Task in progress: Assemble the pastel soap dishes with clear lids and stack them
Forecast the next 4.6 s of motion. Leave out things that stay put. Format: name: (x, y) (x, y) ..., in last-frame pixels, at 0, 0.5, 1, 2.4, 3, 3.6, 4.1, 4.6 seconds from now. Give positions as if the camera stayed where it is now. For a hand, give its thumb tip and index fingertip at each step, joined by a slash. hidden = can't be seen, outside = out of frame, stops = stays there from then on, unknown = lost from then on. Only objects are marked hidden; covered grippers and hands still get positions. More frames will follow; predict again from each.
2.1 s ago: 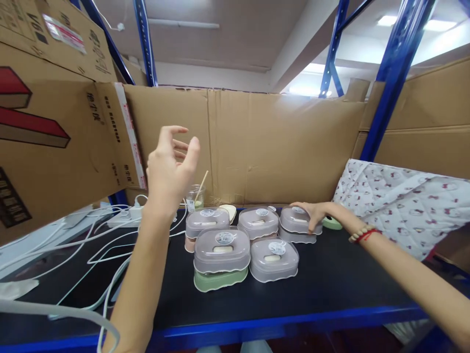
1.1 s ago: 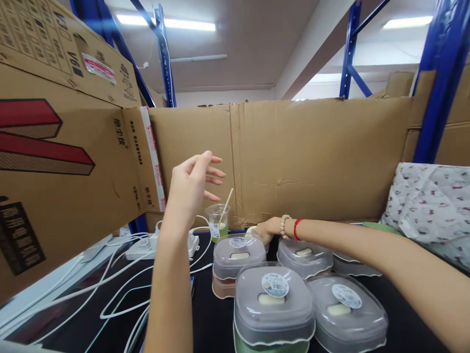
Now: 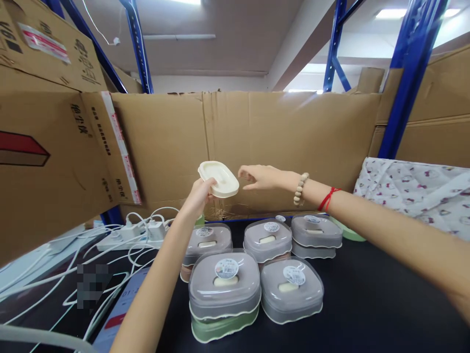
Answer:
cream soap dish insert: (219, 179) (193, 163) (207, 172) (229, 181) (252, 196) (233, 189) (228, 183) (230, 181)
green soap dish base: (350, 231) (339, 205) (333, 188) (252, 202) (247, 204) (225, 200) (208, 191) (206, 189)
left hand: (217, 182)/(222, 175) (185, 157)/(192, 156) (207, 167)/(210, 167) (241, 181)/(250, 185) (246, 178)/(242, 177) (224, 179)/(219, 178) (219, 178)/(213, 163) (219, 175)/(211, 167)

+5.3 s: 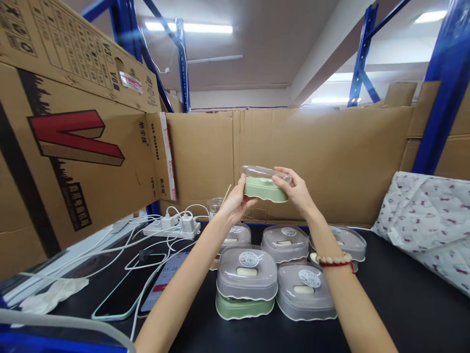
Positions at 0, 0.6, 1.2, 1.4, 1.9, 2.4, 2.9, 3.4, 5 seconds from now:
green soap dish base: (265, 189) (264, 190) (262, 190) (264, 189) (263, 191) (259, 192) (281, 211) (292, 231) (285, 216)
clear lid with round sticker: (265, 174) (266, 178) (262, 180) (264, 177) (263, 181) (258, 186) (281, 205) (293, 221) (286, 209)
grey and peach soap dish pair: (235, 238) (235, 238) (235, 238) (235, 238) (235, 238) (235, 238) (235, 238) (230, 239) (251, 228)
left hand: (247, 173)/(255, 177) (238, 174)/(252, 177) (243, 175)/(251, 176) (243, 173)/(254, 177) (246, 175)/(253, 175) (251, 175)/(250, 176) (251, 178)/(247, 180) (221, 244)/(220, 226) (238, 246)/(238, 248)
right hand: (271, 177)/(272, 171) (273, 183)/(272, 168) (270, 188)/(269, 166) (272, 191)/(271, 166) (273, 178)/(270, 165) (267, 177)/(265, 174) (275, 194)/(274, 196) (283, 215)/(290, 221) (284, 226)/(281, 199)

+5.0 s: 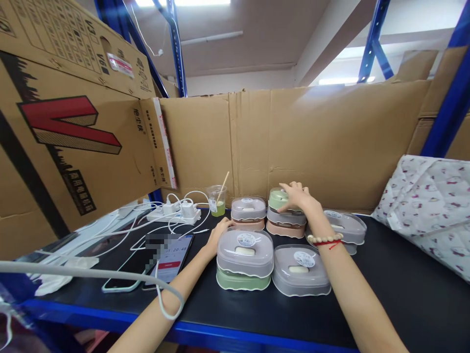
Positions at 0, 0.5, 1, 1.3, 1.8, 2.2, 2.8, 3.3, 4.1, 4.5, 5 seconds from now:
mauve and green soap dish pair: (245, 258) (245, 258) (245, 258) (245, 258) (245, 258) (245, 263) (235, 248) (242, 176) (248, 190) stops
grey lidded soap dish: (301, 270) (301, 270) (301, 270) (301, 270) (301, 270) (301, 270) (301, 270) (301, 270) (301, 270) (301, 270) (310, 267)
grey lidded soap dish: (348, 248) (348, 248) (348, 248) (348, 248) (348, 248) (348, 248) (348, 248) (348, 248) (348, 248) (348, 248) (331, 243)
left hand: (235, 230)/(236, 232) (232, 222)/(233, 228) (213, 265)/(240, 230) (215, 283)/(247, 247) (213, 287)/(228, 234) (237, 300)/(229, 237) (227, 269)/(221, 230) (239, 191)/(228, 172) (244, 202)/(240, 187) (244, 207)/(233, 195) (304, 301)/(305, 248)
right hand: (280, 212)/(279, 185) (284, 241)/(281, 238) (270, 242)/(273, 225) (275, 240)/(273, 229) (261, 286)/(243, 216) (258, 288)/(230, 223) (245, 271)/(230, 209) (251, 191)/(231, 151) (253, 201)/(242, 174) (248, 201)/(243, 170) (341, 245)/(322, 208)

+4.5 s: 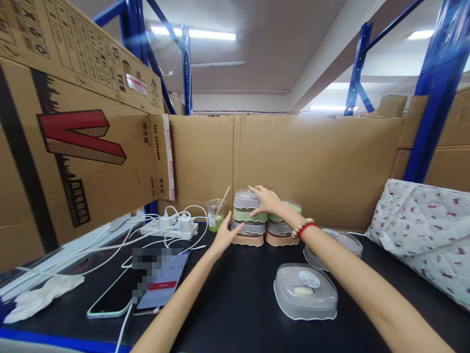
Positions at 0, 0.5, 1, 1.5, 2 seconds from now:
grey lidded soap dish: (305, 291) (312, 287) (246, 251) (250, 252) (250, 253)
grey lidded soap dish: (340, 242) (334, 243) (335, 248) (300, 247) (279, 239)
grey lidded soap dish: (317, 260) (329, 261) (326, 264) (293, 262) (288, 260)
left hand: (244, 223)/(234, 210) (307, 326)/(306, 267) (237, 271)/(241, 241) (240, 268)/(246, 239) (249, 261)/(236, 230)
right hand: (248, 217)/(245, 185) (340, 265)/(319, 226) (328, 265)/(312, 227) (291, 265)/(287, 223) (268, 251)/(271, 225)

